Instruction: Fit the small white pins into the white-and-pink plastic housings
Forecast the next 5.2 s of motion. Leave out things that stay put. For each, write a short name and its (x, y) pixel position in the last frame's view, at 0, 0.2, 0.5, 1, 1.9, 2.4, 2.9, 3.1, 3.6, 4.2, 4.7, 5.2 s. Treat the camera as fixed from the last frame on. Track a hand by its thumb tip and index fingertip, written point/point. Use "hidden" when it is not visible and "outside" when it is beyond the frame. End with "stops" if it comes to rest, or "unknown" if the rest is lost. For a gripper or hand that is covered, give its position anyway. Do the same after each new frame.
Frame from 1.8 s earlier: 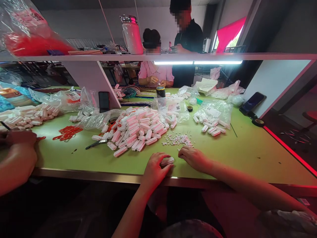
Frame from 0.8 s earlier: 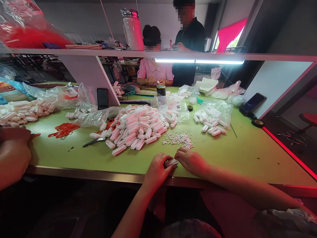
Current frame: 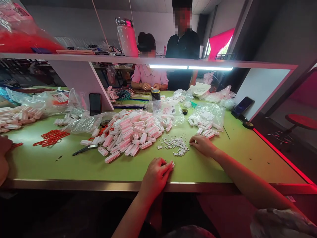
left hand: (172, 166)/(175, 164) (174, 165)/(176, 165) (175, 164)/(178, 164) (175, 167)/(174, 162) (175, 167)/(174, 161) (175, 167)/(176, 163) (174, 168)/(174, 158) (174, 167)/(174, 163) (172, 169)/(174, 168) (175, 168)/(177, 163) stops
right hand: (191, 143)/(190, 144) (191, 143)/(190, 145) (192, 144)/(190, 146) (180, 150)/(180, 153) (179, 159)/(175, 161) (192, 147)/(190, 149) (183, 150)/(182, 154) (178, 161)/(176, 164) (175, 167)/(177, 169) (188, 143)/(185, 145) (189, 147)/(187, 148) (190, 146)/(189, 148)

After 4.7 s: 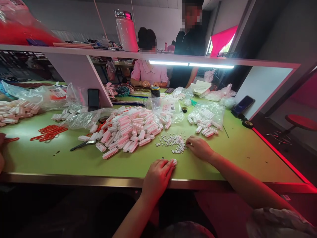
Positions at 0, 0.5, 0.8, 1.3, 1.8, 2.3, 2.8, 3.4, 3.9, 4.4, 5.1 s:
small white pin: hidden hidden hidden hidden hidden hidden (185, 148) (176, 158) hidden hidden hidden
left hand: (173, 166)/(175, 162) (173, 167)/(175, 162) (172, 166)/(175, 162) (172, 166)/(172, 160) (172, 166)/(174, 162) (171, 166)/(173, 161) (172, 168)/(173, 158) (172, 167)/(172, 156) (172, 167)/(172, 155) (173, 167)/(172, 156) (173, 167)/(175, 163)
right hand: (188, 145)/(186, 146) (189, 144)/(187, 146) (190, 145)/(188, 146) (191, 144)/(190, 145) (192, 144)/(190, 147) (188, 144)/(187, 145) (180, 151)/(179, 153) (174, 159)/(173, 164) (175, 160)/(173, 163) (177, 157)/(172, 157) (174, 149)/(173, 151)

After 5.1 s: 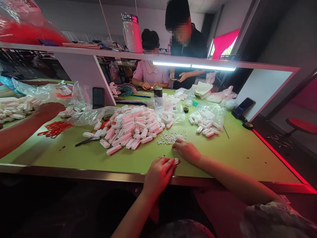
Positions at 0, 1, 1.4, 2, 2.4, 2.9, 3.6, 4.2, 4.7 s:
white-and-pink plastic housing: (175, 161) (171, 164) (171, 164) (171, 163) (173, 161) (174, 160) (173, 161) (169, 162) (168, 164)
left hand: (174, 165)/(176, 161) (169, 159)/(171, 160) (168, 159)/(170, 162) (172, 164)/(170, 160) (172, 164)/(173, 160) (172, 164)/(172, 159) (173, 163)/(172, 155) (171, 163)/(171, 151) (170, 164)/(170, 151)
right hand: (175, 148)/(174, 149) (173, 159)/(169, 159) (172, 157)/(169, 160) (174, 161)/(171, 161) (180, 146)/(178, 148) (176, 150)/(178, 152) (177, 154)/(175, 156) (173, 162)/(172, 163) (171, 163)/(170, 164)

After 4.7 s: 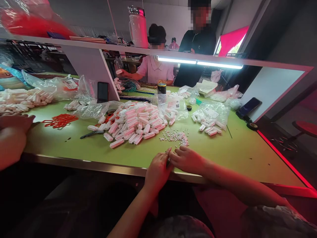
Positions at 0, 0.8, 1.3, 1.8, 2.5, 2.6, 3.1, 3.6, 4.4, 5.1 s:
white-and-pink plastic housing: (169, 161) (176, 157) (174, 158) (172, 159) (176, 157) stops
left hand: (172, 161)/(172, 148) (174, 161)/(177, 157) (173, 160)/(172, 147) (173, 160)/(171, 147) (174, 161)/(176, 156) (174, 161)/(176, 156) (173, 160)/(174, 155) stops
right hand: (173, 160)/(171, 160) (178, 145)/(177, 147) (176, 149)/(175, 151) (175, 155)/(173, 157) (188, 143)/(186, 146) (187, 145)/(185, 148) (183, 148)/(181, 151) (179, 151)/(176, 152) (176, 156)/(176, 157) (185, 143)/(184, 144)

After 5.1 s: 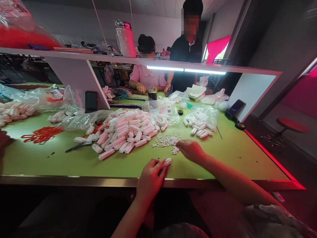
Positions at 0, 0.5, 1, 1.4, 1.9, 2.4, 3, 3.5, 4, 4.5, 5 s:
white-and-pink plastic housing: (167, 162) (168, 163) (167, 163) (167, 163) (168, 163) (166, 164) (167, 162) (167, 163) (165, 163) (163, 165) (162, 167)
small white pin: hidden hidden (180, 150) (175, 155) hidden hidden hidden hidden hidden hidden hidden
right hand: (178, 147)/(177, 149) (178, 153)/(178, 155) (175, 151)/(174, 153) (171, 157)/(171, 159) (170, 158)/(170, 162) (170, 163)/(173, 165) (183, 137)/(182, 137) (174, 148)/(173, 150) (170, 160)/(167, 160) (168, 164)/(166, 164) (168, 164)/(165, 165)

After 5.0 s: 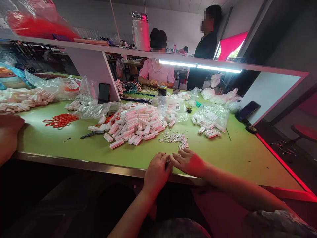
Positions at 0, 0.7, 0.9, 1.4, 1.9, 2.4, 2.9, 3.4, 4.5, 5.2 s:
left hand: (169, 161)/(171, 160) (172, 160)/(171, 158) (172, 160)/(171, 159) (171, 160)/(171, 159) (171, 160)/(171, 159) (170, 160)/(171, 156) (170, 160)/(175, 156) (171, 161)/(171, 154) (172, 161)/(176, 155) (171, 161)/(176, 154)
right hand: (175, 159)/(172, 160) (175, 156)/(172, 157) (175, 156)/(173, 156) (175, 157)/(171, 157) (175, 158)/(172, 157) (179, 151)/(175, 151) (192, 136)/(190, 137) (189, 137)/(187, 139) (189, 136)/(187, 138) (190, 140)/(189, 142)

